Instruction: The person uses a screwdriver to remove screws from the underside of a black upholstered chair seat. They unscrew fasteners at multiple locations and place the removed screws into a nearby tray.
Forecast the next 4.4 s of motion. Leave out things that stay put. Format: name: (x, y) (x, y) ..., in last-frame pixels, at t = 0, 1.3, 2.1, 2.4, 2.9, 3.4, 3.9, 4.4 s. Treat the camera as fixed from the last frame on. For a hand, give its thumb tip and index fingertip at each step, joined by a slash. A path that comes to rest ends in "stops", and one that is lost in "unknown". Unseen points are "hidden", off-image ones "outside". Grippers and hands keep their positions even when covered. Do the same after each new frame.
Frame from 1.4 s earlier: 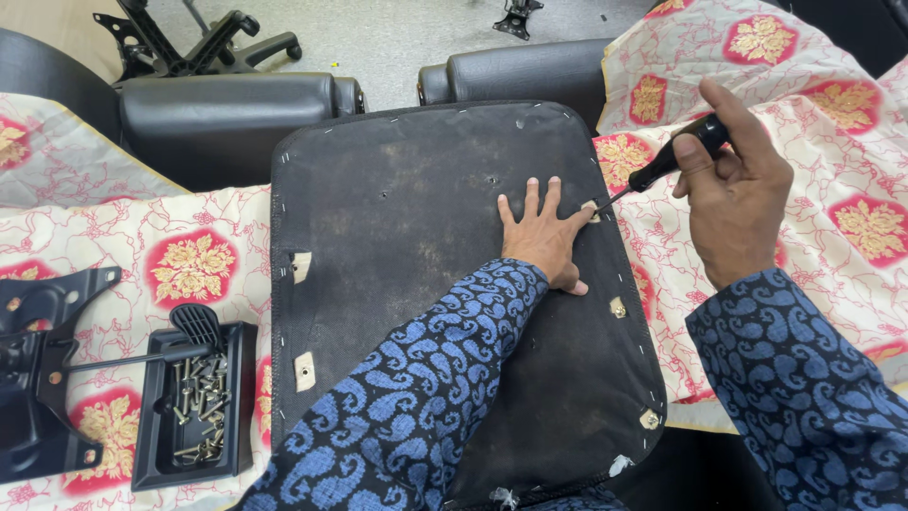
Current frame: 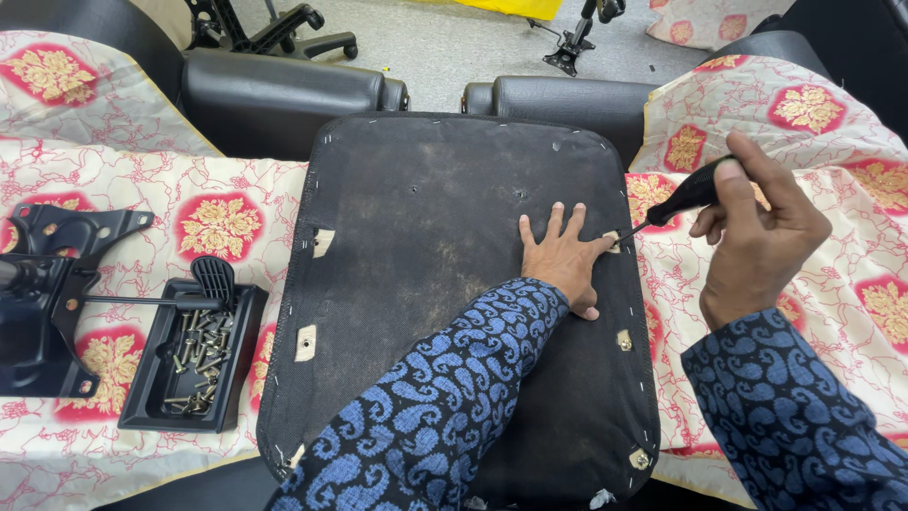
small metal screw: (614, 243) (610, 249) (618, 253) (620, 254) (621, 257) (621, 254) (623, 256) (629, 257)
left hand: (588, 317)/(612, 237) (583, 318)/(607, 238) (619, 296)/(602, 243) (616, 287)/(602, 238) (611, 290)/(600, 244) (616, 293)/(602, 239) stops
right hand: (724, 175)/(733, 144) (724, 155)/(741, 131) (739, 168)/(728, 146) (714, 154)/(712, 125) (709, 160)/(712, 131) (728, 156)/(734, 136) (738, 157)/(734, 134) (747, 158)/(743, 135)

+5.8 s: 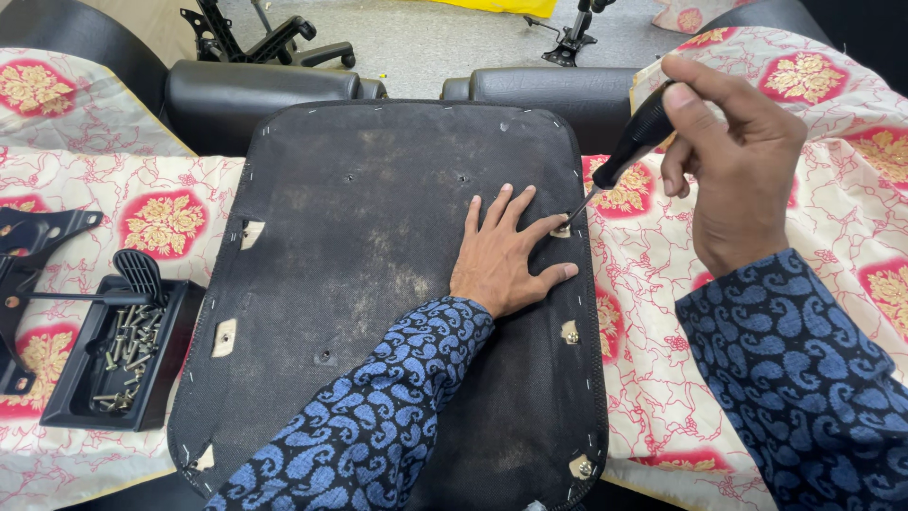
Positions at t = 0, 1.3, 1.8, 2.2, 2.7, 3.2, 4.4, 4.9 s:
black-handled screwdriver: (624, 155) (607, 155) (597, 159) (608, 152) (603, 152) (604, 148) (620, 155) (636, 163)
small metal screw: (563, 227) (545, 226) (534, 225) (543, 222) (553, 223) (556, 224) (564, 228) (575, 232)
right hand: (676, 97)/(670, 71) (658, 89)/(655, 66) (632, 106)/(642, 83) (632, 109)/(655, 74) (636, 98)/(637, 77) (651, 94)/(641, 65) (658, 89)/(654, 68) (675, 97)/(675, 68)

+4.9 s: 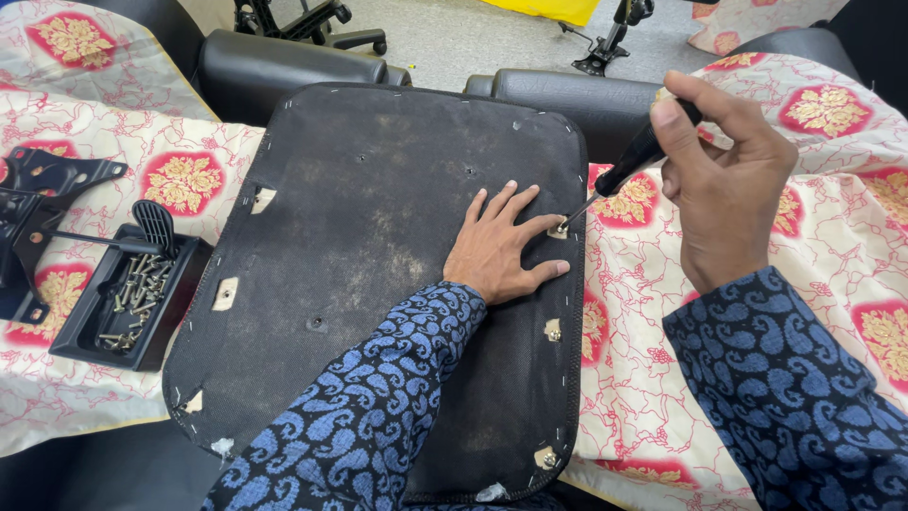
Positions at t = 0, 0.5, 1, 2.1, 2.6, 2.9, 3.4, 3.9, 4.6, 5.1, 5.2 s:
right hand: (664, 105)/(668, 78) (650, 120)/(650, 98) (664, 134)/(669, 109) (658, 129)/(674, 88) (661, 126)/(668, 101) (686, 114)/(675, 98) (705, 126)/(680, 97) (678, 124)/(666, 100) (669, 104)/(674, 87) (679, 101)/(678, 95) (681, 101)/(679, 79)

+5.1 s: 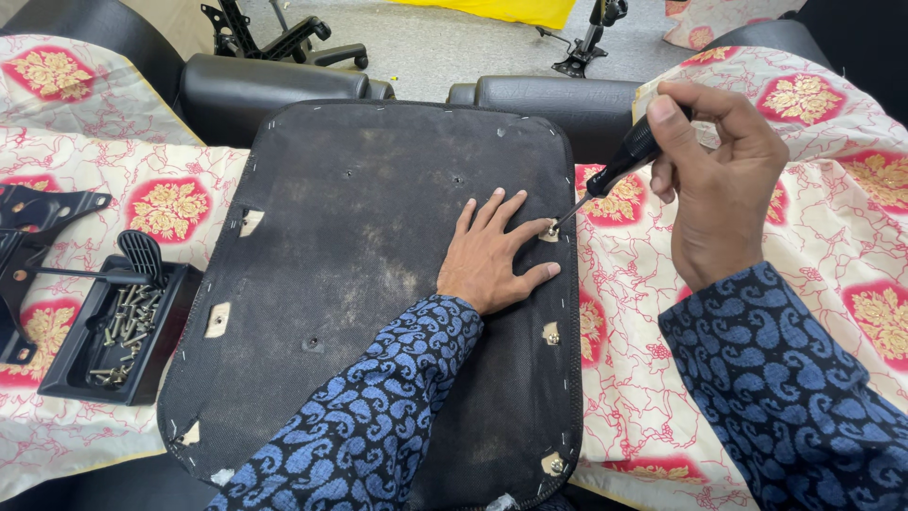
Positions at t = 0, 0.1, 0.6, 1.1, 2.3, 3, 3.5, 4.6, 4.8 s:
right hand: (662, 103)/(660, 96) (664, 103)/(661, 81) (654, 102)/(649, 71) (656, 99)/(651, 69) (669, 108)/(643, 94) (664, 90)/(645, 85) (655, 95)/(652, 71) (674, 101)/(675, 81) (680, 115)/(667, 73)

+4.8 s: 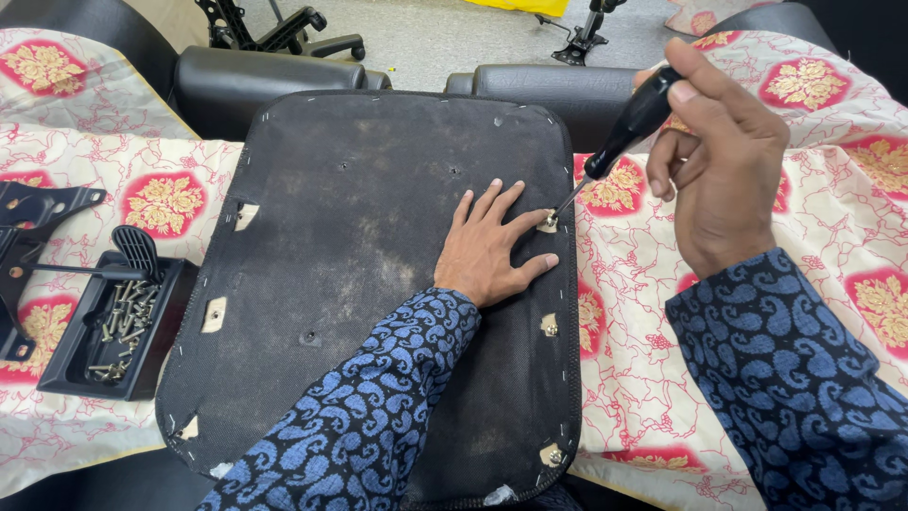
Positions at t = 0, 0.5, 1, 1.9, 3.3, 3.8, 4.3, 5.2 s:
right hand: (684, 102)/(670, 58) (688, 99)/(673, 66) (687, 91)/(679, 55) (670, 95)/(661, 52) (684, 102)/(667, 67) (693, 105)/(673, 76) (697, 101)/(673, 69) (669, 125)/(673, 91)

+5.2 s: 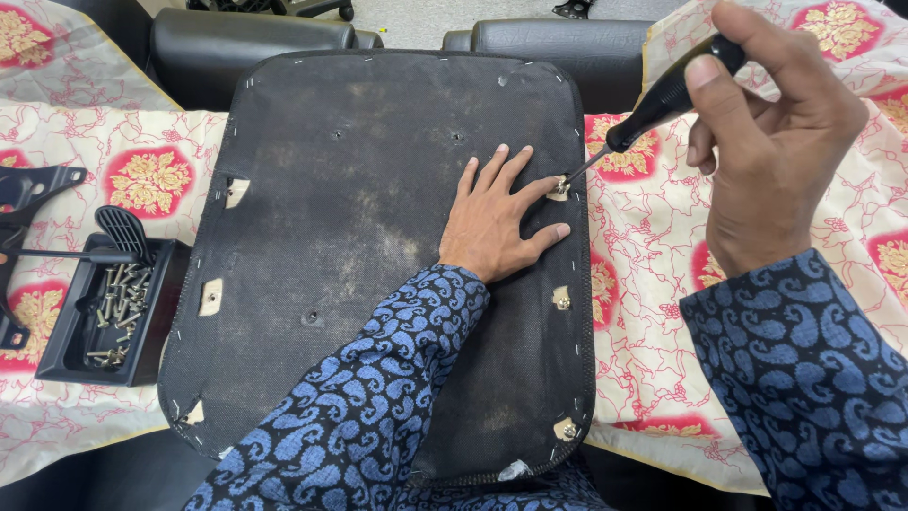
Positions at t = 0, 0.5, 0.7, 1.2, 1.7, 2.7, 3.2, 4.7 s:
black-handled screwdriver: (643, 116) (745, 138) (697, 195) (628, 243) (628, 243) (628, 243) (628, 243) (635, 237)
small metal screw: (562, 186) (563, 187) (563, 187) (563, 187) (562, 186) (560, 185) (522, 206) hidden
left hand: (566, 233)/(557, 181) (565, 234)/(556, 182) (565, 234)/(556, 181) (566, 232)/(557, 179) (562, 232)/(548, 169) (557, 221)/(549, 172) (514, 216)/(517, 204) (405, 216)/(399, 206)
right hand: (706, 75)/(712, 36) (811, 117)/(835, 111) (700, 205)/(729, 208) (607, 283)/(624, 283) (551, 186)/(560, 174) (567, 195)/(567, 180) (533, 212)/(532, 195) (627, 236)/(644, 213)

